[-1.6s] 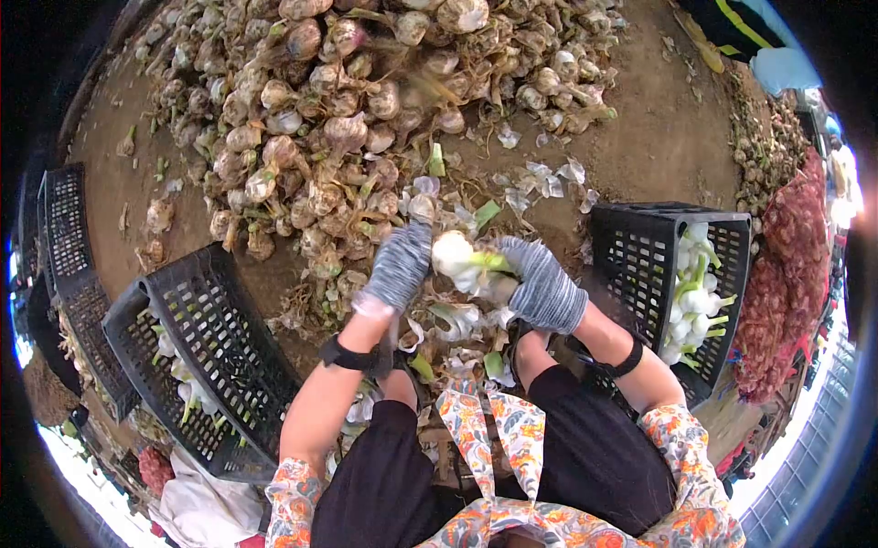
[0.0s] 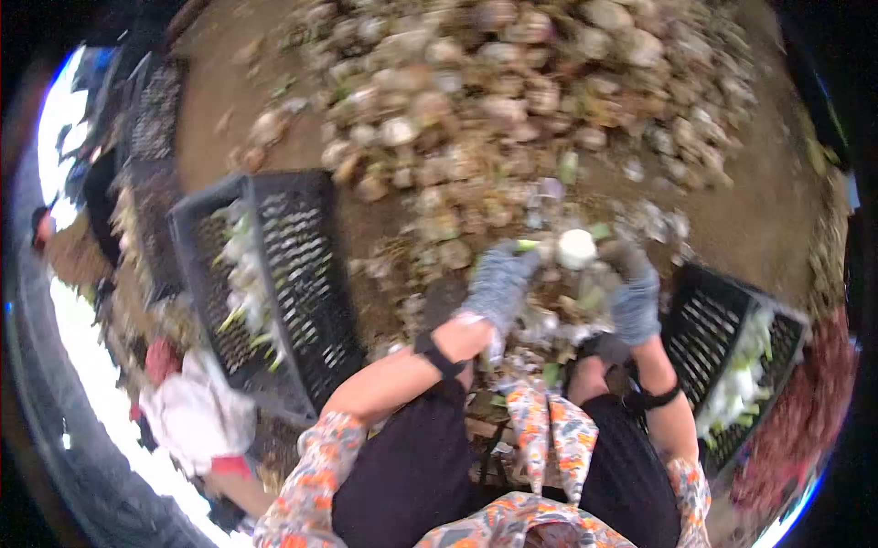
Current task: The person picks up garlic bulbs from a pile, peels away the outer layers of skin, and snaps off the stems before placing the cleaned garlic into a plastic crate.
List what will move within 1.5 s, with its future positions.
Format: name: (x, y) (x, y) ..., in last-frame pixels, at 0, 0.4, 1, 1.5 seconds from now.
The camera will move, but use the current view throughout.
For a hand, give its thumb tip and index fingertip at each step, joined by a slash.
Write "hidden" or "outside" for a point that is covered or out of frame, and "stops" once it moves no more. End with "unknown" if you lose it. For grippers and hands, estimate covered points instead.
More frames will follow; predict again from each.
peeled white garlic bulb with green stem: (576, 248) (498, 289) hidden hidden
unpeeled brownish garlic bulb with stem: hidden hidden (712, 155) (598, 235)
left hand: (545, 249)/(545, 253) (502, 276)/(497, 254) (419, 246)/(397, 214) (609, 267)/(597, 207)
right hand: (594, 266)/(600, 258) (585, 310)/(584, 289) (698, 148)/(701, 148) (623, 234)/(615, 231)

